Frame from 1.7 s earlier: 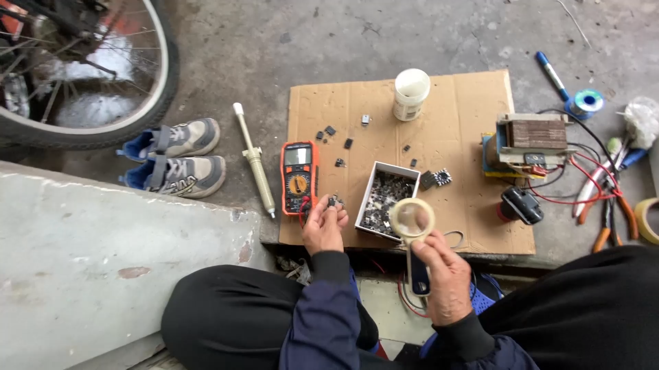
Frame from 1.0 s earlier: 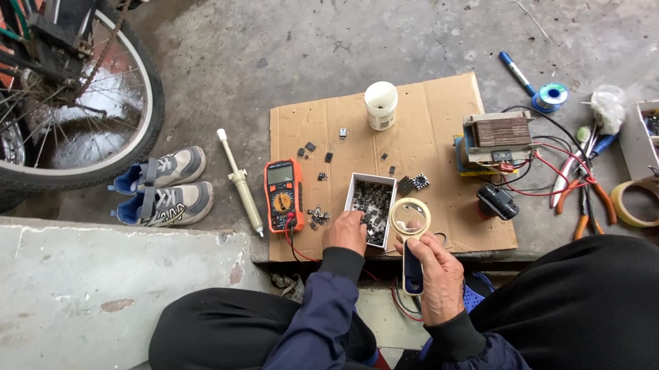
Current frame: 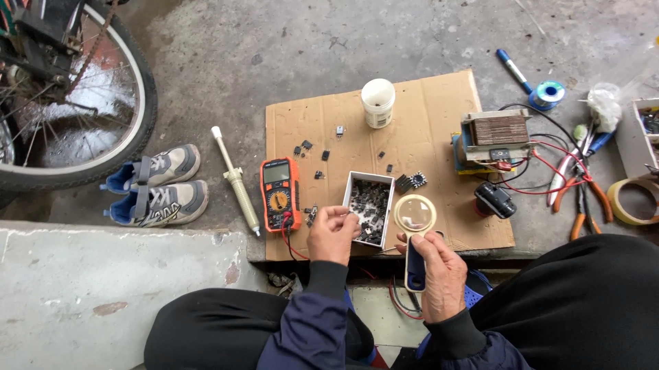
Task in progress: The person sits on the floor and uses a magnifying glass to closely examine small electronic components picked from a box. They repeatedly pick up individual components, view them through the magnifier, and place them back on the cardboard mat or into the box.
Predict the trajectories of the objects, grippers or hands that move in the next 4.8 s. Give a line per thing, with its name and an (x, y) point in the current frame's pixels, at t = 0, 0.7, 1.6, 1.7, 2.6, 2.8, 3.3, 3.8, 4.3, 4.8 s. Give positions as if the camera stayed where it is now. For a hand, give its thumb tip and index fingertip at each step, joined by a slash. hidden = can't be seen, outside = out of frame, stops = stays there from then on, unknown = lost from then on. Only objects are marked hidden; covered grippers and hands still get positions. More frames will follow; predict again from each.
magnifying glass with cream rim and dark blue handle: (415, 232) (396, 241) (370, 258) (370, 258) (370, 258) (370, 260) (415, 246) (409, 241) (410, 244) (408, 247)
small black transistor: hidden (360, 226) (362, 231) (362, 231) (363, 232) (365, 233) (384, 242) (386, 255) (387, 261) (388, 264)
left hand: (356, 217)/(348, 213) (366, 239)/(359, 220) (372, 244)/(363, 226) (372, 250)/(365, 227) (372, 246)/(366, 231) (370, 249)/(368, 231) (388, 254)/(382, 232) (388, 265)/(391, 243) (389, 272)/(387, 267) (388, 271)/(387, 275)
right hand: (414, 237)/(405, 235) (397, 246)/(385, 240) (375, 262)/(364, 262) (374, 262)/(364, 261) (374, 264)/(365, 261) (375, 265)/(366, 264) (414, 253)/(400, 250) (392, 252)/(408, 271) (392, 254)/(397, 264) (392, 259)/(405, 277)

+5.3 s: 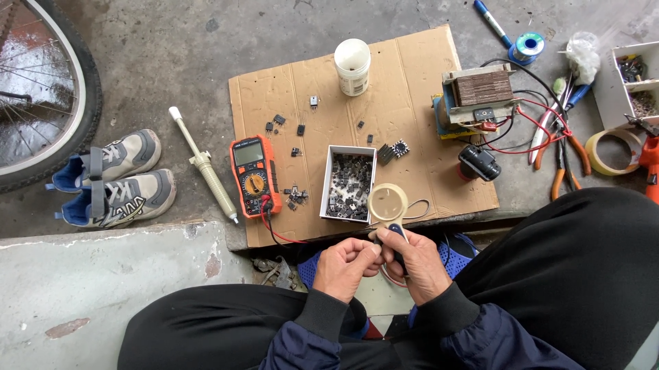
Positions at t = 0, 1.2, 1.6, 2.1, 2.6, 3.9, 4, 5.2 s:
magnifying glass with cream rim and dark blue handle: (391, 220) (381, 222) (379, 223) (385, 221) (400, 218) (361, 249) stops
small black transistor: (377, 243) hidden hidden hidden (361, 227) (362, 230) (362, 230) (355, 228)
left hand: (379, 249)/(379, 253) (370, 249)/(372, 259) (366, 246)/(368, 255) (376, 248)/(378, 254) (362, 237)/(362, 241) (359, 242)/(353, 244) (358, 244)/(354, 243) (354, 236)/(351, 242)
right hand: (381, 230)/(375, 240) (372, 235)/(380, 257) (373, 238)/(372, 252) (379, 232)/(391, 253) (402, 220)/(386, 234) (365, 252)/(343, 247) (365, 252)/(342, 254) (362, 256)/(343, 263)

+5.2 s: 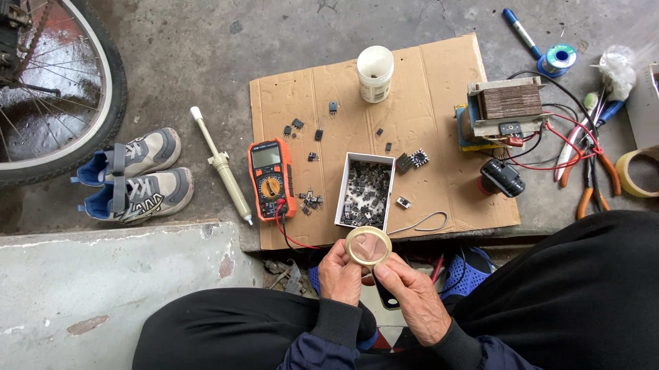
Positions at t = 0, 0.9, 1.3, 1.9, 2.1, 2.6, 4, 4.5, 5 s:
magnifying glass with cream rim and dark blue handle: (374, 262) (408, 236) (423, 234) (428, 233) (428, 233) (429, 234) (416, 237) (392, 254) (388, 254)
left hand: (368, 246)/(365, 252) (318, 216)/(321, 217) (309, 219)/(312, 217) (370, 202)/(364, 205) (374, 202)/(365, 198) (367, 200)/(364, 196) (381, 234)/(374, 218) (381, 231)/(369, 218) (382, 229)/(370, 217)
right hand: (377, 269)/(357, 274) (410, 240)/(388, 238) (427, 236)/(405, 236) (432, 234)/(409, 234) (432, 234)/(409, 234) (432, 234)/(410, 234) (421, 238)/(398, 245) (399, 252)/(382, 271) (394, 255)/(376, 263)

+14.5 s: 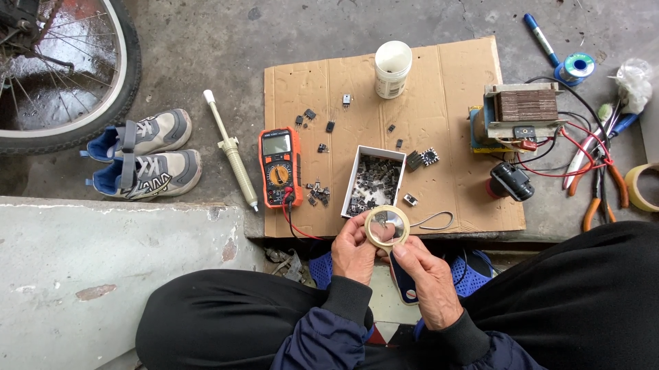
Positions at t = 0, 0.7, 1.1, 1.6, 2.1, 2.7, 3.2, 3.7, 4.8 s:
magnifying glass with cream rim and dark blue handle: (392, 246) (440, 226) (431, 225) (431, 223) (440, 219) (445, 214) (470, 215) (466, 225) (459, 224)
small black transistor: (382, 219) (387, 223) (397, 229) (399, 226) (392, 173) (385, 124) stops
left hand: (390, 227)/(378, 216) (391, 229)/(382, 214) (397, 238)/(389, 218) (399, 231)/(398, 222) (376, 115)/(373, 114) (374, 110)/(377, 112) (373, 185)/(379, 174) (361, 190)/(364, 189) (372, 182)/(372, 177)
right hand: (397, 248)/(378, 247) (417, 224)/(426, 244) (408, 228)/(422, 257) (410, 225)/(418, 250) (420, 219)/(409, 219) (426, 213)/(413, 212) (461, 214)/(446, 214) (455, 220)/(443, 219) (449, 221)/(438, 220)

